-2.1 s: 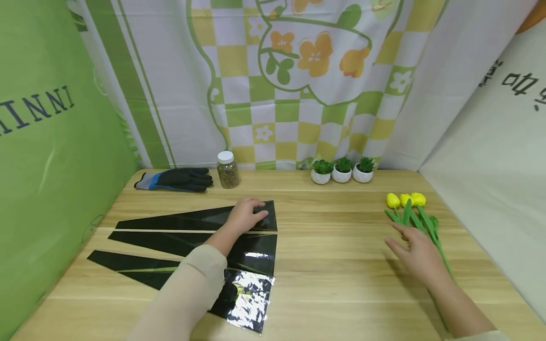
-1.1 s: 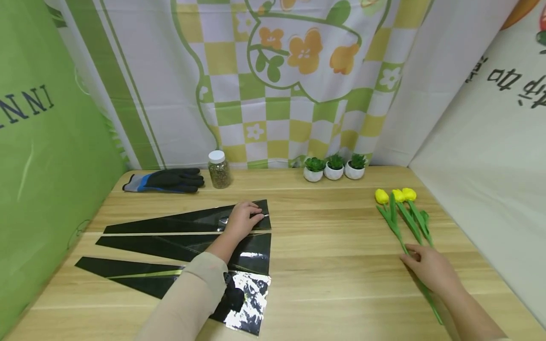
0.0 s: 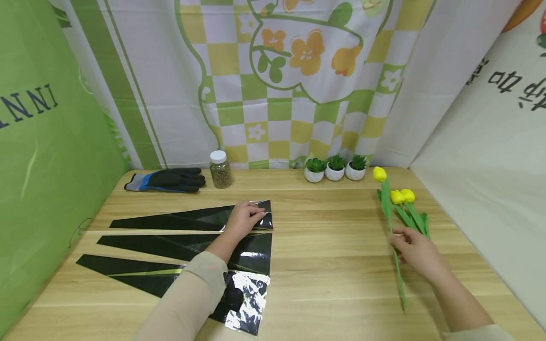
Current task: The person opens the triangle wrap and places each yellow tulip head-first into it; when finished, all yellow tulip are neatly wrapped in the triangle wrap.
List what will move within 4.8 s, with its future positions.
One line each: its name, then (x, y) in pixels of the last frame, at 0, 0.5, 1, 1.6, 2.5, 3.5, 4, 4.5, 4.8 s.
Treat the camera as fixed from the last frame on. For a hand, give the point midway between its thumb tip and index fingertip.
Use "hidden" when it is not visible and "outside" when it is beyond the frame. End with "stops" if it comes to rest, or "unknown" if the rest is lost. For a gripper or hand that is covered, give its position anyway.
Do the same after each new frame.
yellow tulip: (390, 225) (364, 201) (344, 197) (325, 201) (300, 204) (297, 212) (298, 212) (300, 213) (289, 213)
right hand: (392, 232) (351, 210) (328, 199) (312, 204) (288, 207) (293, 217) (309, 207) (311, 212) (301, 213)

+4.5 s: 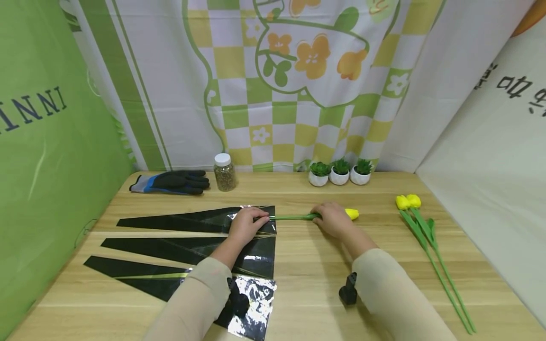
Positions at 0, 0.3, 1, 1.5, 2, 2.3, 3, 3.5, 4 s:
yellow tulip: (304, 217) (293, 217) (277, 219) (275, 219) (272, 218) (263, 217) (236, 218) (225, 219) (221, 219)
right hand: (315, 216) (305, 217) (291, 217) (323, 212) (322, 213) (313, 210) (288, 210) (279, 214) (276, 215)

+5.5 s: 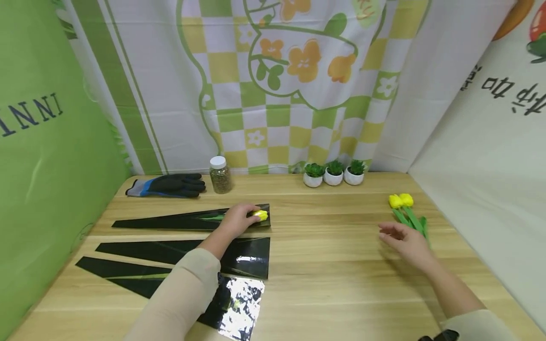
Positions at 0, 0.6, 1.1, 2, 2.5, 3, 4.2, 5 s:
yellow tulip: (213, 219) (212, 212) (210, 210) stops
yellow tulip: (409, 226) (409, 226) (419, 245) (407, 243) (389, 229) (373, 217) (331, 215) (331, 215)
left hand: (266, 213) (263, 208) (262, 204) (258, 207) (259, 229) (261, 250) (264, 244) (264, 244)
right hand: (380, 228) (418, 250) (424, 254) (414, 248) (392, 238) (364, 226) (327, 218) (324, 218)

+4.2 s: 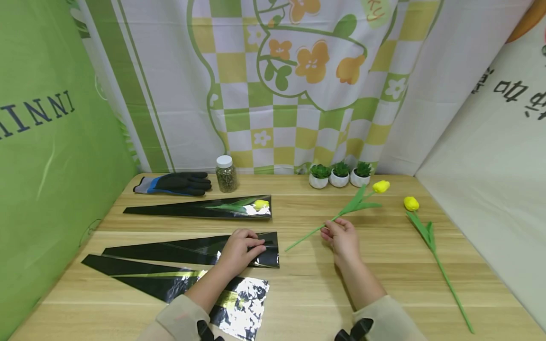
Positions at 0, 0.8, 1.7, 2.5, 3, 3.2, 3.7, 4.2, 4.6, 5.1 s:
yellow tulip: (339, 216) (338, 216) (337, 215) (333, 218) (319, 225) (316, 226) (309, 228) (303, 233) (298, 230) (298, 229)
right hand: (333, 220) (330, 220) (329, 218) (322, 223) (309, 230) (305, 231) (297, 235) (297, 240) (300, 237) (315, 220)

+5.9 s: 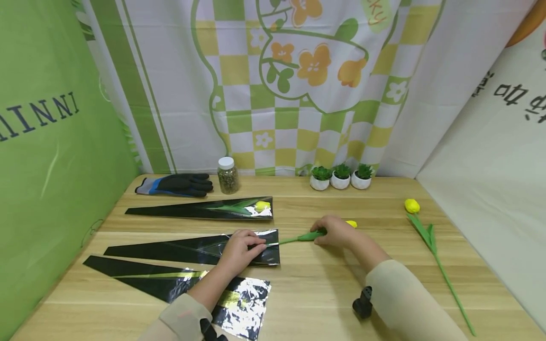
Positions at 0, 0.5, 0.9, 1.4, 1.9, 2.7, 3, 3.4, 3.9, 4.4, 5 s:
yellow tulip: (299, 239) (287, 243) (274, 246) (270, 248) (270, 249) (264, 248) (252, 247) (239, 246) (227, 247) (220, 247) (217, 249)
right hand: (316, 236) (306, 244) (291, 247) (292, 241) (323, 238) (320, 243) (309, 242) (294, 243) (285, 245) (281, 244) (279, 245)

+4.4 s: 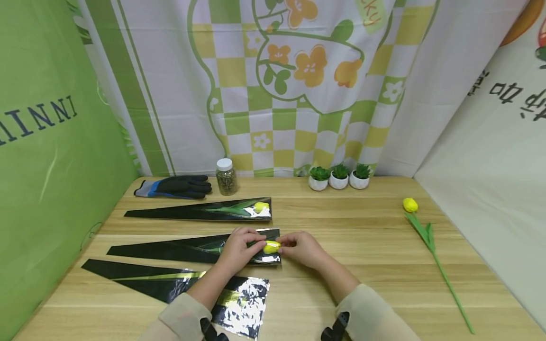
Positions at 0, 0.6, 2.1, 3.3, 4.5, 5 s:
yellow tulip: (218, 248) (215, 250) (207, 234) stops
yellow tulip: (433, 251) (433, 251) (433, 251) (433, 251) (401, 231) (379, 226)
black triangular flower wrap: (202, 248) (203, 249) (199, 233) stops
black triangular flower wrap: (183, 285) (183, 285) (183, 285) (183, 285) (193, 277) (199, 273)
left hand: (271, 240) (271, 240) (262, 231) (258, 242) (269, 284) (278, 272)
right hand: (280, 245) (278, 245) (403, 241) (440, 261) (399, 242) (375, 234)

